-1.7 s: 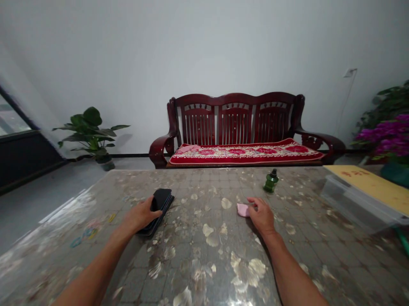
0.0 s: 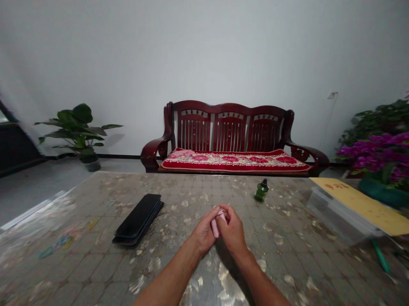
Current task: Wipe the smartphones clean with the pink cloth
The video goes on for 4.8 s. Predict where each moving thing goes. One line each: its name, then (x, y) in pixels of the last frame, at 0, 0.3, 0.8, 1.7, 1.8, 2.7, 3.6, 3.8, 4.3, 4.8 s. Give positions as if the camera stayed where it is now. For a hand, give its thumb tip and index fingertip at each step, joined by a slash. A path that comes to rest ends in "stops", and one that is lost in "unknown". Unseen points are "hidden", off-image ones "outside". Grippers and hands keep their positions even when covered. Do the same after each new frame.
pink cloth: (217, 224) (217, 220) (201, 215) (200, 212) stops
green spray bottle: (261, 191) (261, 191) (262, 192) (230, 213) (228, 213) (231, 230) (230, 233) (228, 233) (226, 234) (225, 233)
left hand: (220, 207)/(223, 209) (222, 214)/(225, 206) (201, 204)/(202, 197) (202, 199)/(205, 194) (203, 200)/(204, 194) (198, 196)/(203, 191) (204, 199)/(206, 190) (204, 198)/(207, 190) (202, 197)/(208, 190) (199, 195)/(207, 189)
right hand: (219, 215)/(218, 206) (222, 219)/(222, 204) (260, 192)/(268, 181) (225, 217)/(228, 202) (228, 207)/(229, 198) (236, 199)/(228, 213) (233, 213)/(228, 222) (234, 215)/(227, 224) (226, 212)/(221, 220) (222, 209)/(221, 220)

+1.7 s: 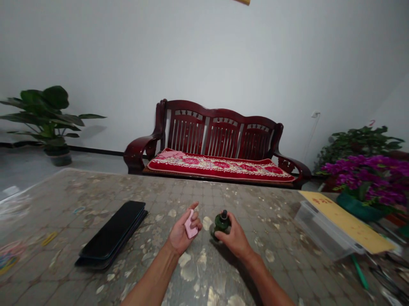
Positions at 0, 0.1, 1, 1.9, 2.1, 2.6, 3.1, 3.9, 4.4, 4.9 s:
green spray bottle: (222, 226) (220, 227) (225, 250) (223, 253) (221, 254) (218, 256) (217, 254) stops
right hand: (217, 232)/(220, 214) (222, 221)/(223, 210) (232, 213)/(223, 228) (229, 229)/(221, 239) (230, 231)/(220, 241) (220, 227)/(214, 236) (216, 224)/(214, 236) (212, 224)/(213, 235) (215, 221)/(215, 231) (214, 221)/(214, 230)

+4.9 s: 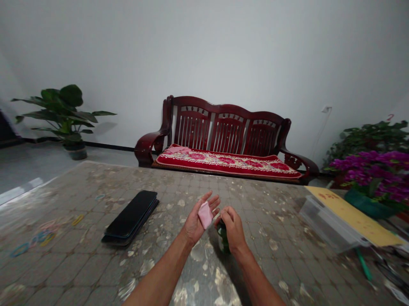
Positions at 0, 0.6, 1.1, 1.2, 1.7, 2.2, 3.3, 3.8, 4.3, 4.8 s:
pink cloth: (205, 215) (206, 215) (206, 215) (205, 215) (205, 215) (205, 215) (201, 217) (208, 220) (221, 214) (222, 215)
green spray bottle: (223, 236) (224, 236) (225, 236) (225, 236) (225, 236) (225, 237) (269, 206) stops
left hand: (203, 198)/(211, 193) (203, 198)/(211, 193) (203, 198)/(210, 193) (203, 198)/(211, 193) (203, 199)/(210, 194) (204, 199)/(211, 194) (200, 202)/(205, 195) (210, 205)/(215, 196) (165, 208)/(159, 191) (138, 226)/(130, 202)
right hand: (221, 210)/(221, 218) (223, 210)/(222, 219) (223, 210)/(223, 219) (224, 210)/(224, 218) (224, 211)/(224, 218) (225, 211)/(224, 219) (285, 193)/(274, 193) (209, 218)/(208, 215) (220, 216)/(218, 216) (221, 216)/(220, 215)

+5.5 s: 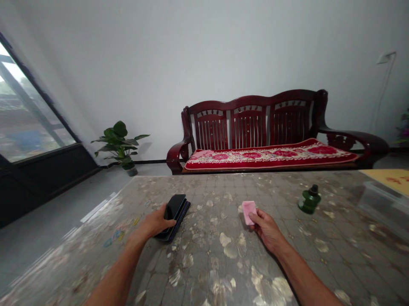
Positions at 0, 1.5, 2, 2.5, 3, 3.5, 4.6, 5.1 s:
black smartphone: (173, 210) (232, 223) (234, 227) stops
pink cloth: (249, 212) (260, 205) (253, 209) (241, 211) (237, 215) (236, 208) (226, 210) (229, 210)
left hand: (174, 221)/(166, 204) (235, 238)/(229, 219) (234, 253)/(235, 232) (236, 260)/(239, 243) (236, 253)/(240, 245) (235, 254)/(240, 245) (236, 252)/(239, 247) (236, 251)/(239, 248)
right hand: (248, 213)/(248, 214) (259, 204)/(258, 203) (252, 207)/(253, 209) (242, 212)/(239, 212) (240, 214)/(234, 215) (240, 209)/(236, 210) (229, 211)/(224, 214) (232, 212)/(227, 214)

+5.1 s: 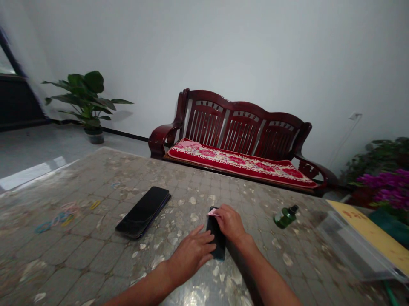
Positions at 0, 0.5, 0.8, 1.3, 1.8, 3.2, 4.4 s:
pink cloth: (213, 212) (220, 211) (217, 223) (218, 223) (219, 222) (211, 210) (217, 224)
right hand: (216, 216)/(210, 216) (223, 213)/(217, 214) (221, 225)/(215, 227) (223, 225)/(217, 227) (223, 225)/(217, 226) (215, 211)/(211, 213) (217, 224)/(217, 227)

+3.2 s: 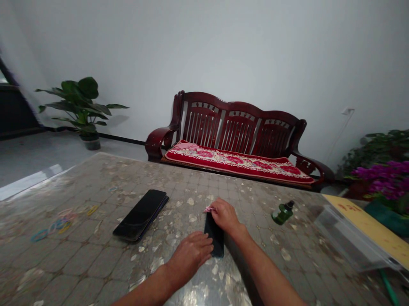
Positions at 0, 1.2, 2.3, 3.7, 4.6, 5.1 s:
pink cloth: (209, 210) (216, 223) (221, 226) (229, 224) (225, 226) (223, 227)
left hand: (213, 255)/(214, 253) (211, 254)/(214, 252) (204, 219)/(224, 213) (201, 241)/(201, 219) (196, 238)/(202, 218) (197, 239)/(203, 218)
right hand: (213, 211)/(209, 213) (216, 224)/(215, 226) (225, 225)/(220, 229) (234, 226)/(229, 229) (230, 230)/(223, 230) (227, 227)/(223, 230)

